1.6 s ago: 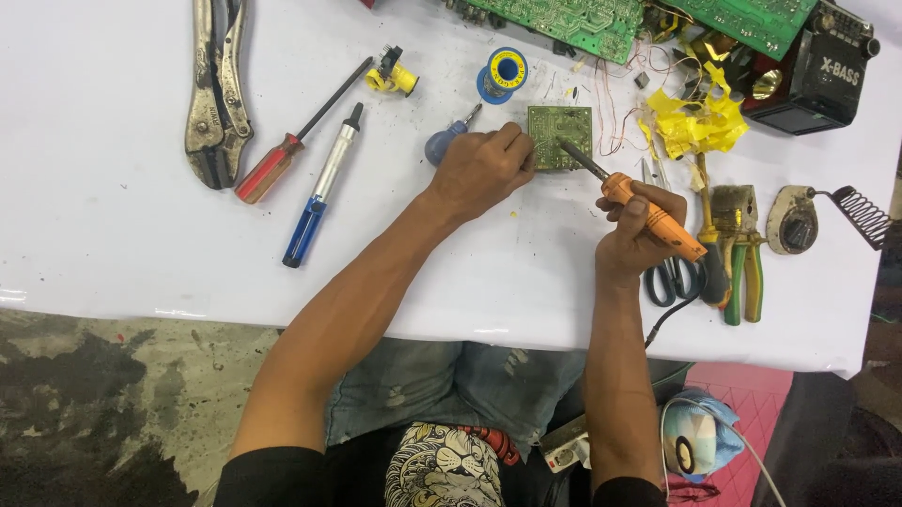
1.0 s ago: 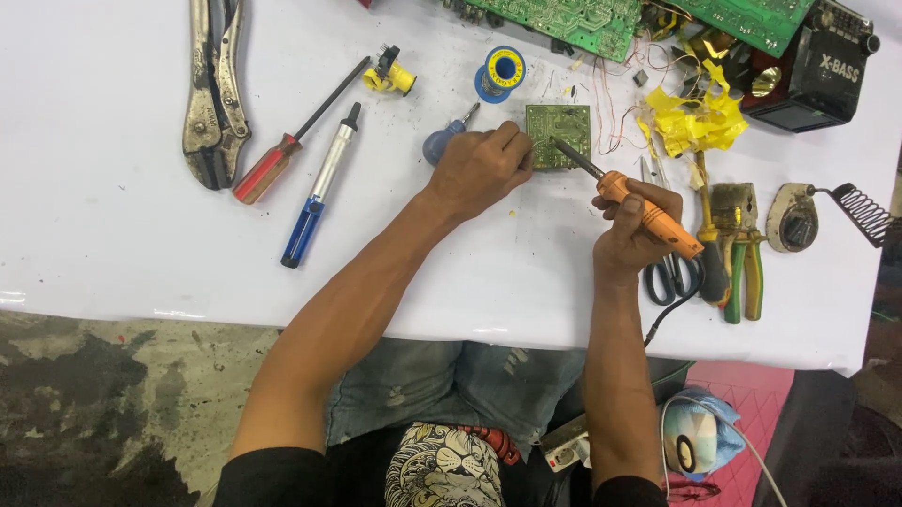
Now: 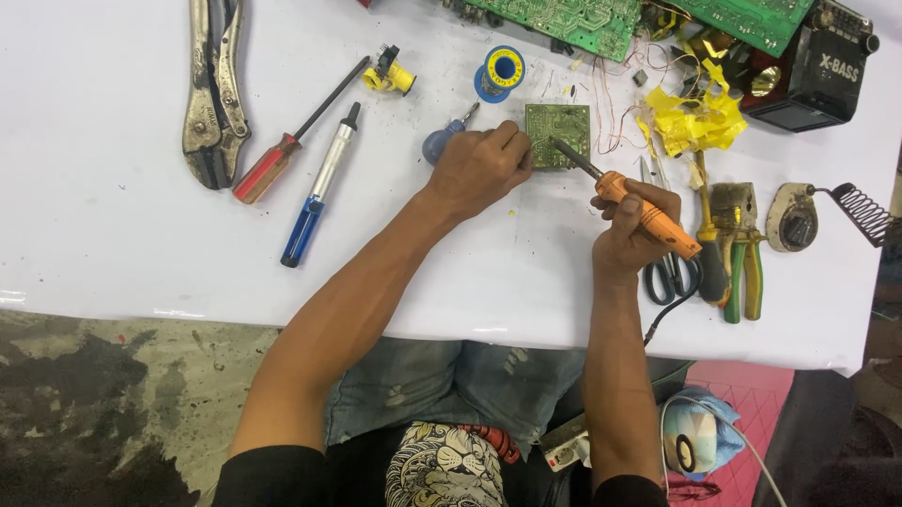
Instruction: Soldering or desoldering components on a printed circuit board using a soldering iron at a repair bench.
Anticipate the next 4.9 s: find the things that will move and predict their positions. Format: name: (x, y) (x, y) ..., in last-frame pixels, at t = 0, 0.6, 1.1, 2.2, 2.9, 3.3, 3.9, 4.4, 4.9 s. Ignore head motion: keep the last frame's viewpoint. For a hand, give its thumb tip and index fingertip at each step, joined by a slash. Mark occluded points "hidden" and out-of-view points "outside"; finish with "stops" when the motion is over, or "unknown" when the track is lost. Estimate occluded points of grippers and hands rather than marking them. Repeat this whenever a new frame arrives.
orange soldering iron: (630, 200) (633, 201) (629, 197) (632, 200) (643, 202) (630, 170) (609, 175) (605, 181) (588, 182)
thin piece of solder wire: hidden hidden hidden hidden hidden (529, 165) (543, 174) stops
left hand: (527, 152)/(521, 150) (525, 152)/(520, 150) (524, 151)/(521, 149) (525, 151)/(519, 149) (524, 150)/(521, 149) (538, 164)/(537, 161) (543, 178)/(546, 174) (543, 180)/(542, 180) (542, 183)/(542, 182)
right hand: (634, 199)/(626, 183) (638, 202)/(631, 186) (634, 197)/(627, 181) (636, 199)/(629, 183) (649, 204)/(643, 185) (609, 183)/(624, 158) (570, 178)/(601, 162) (562, 183)/(598, 163) (555, 183)/(580, 170)

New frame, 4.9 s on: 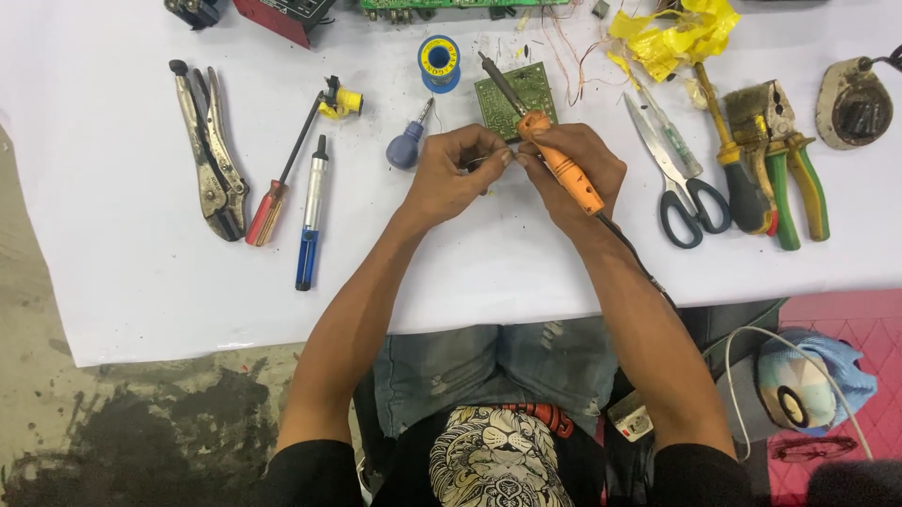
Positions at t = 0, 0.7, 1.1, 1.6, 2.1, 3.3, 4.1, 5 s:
orange soldering iron: (548, 144) (556, 137) (609, 137) (608, 145) stops
thin piece of solder wire: (507, 151) (508, 150) (479, 135) (486, 130) (488, 126) (494, 124) stops
left hand: (508, 156)/(508, 155) (501, 147)/(506, 144) (482, 137)/(477, 132) (477, 127)/(473, 131) (477, 125)/(471, 129) (487, 131)/(480, 128) stops
right hand: (518, 153)/(530, 135) (528, 153)/(542, 127) (609, 148)/(608, 115) (616, 155)/(609, 129) (609, 161)/(604, 137) (624, 150)/(613, 130) stops

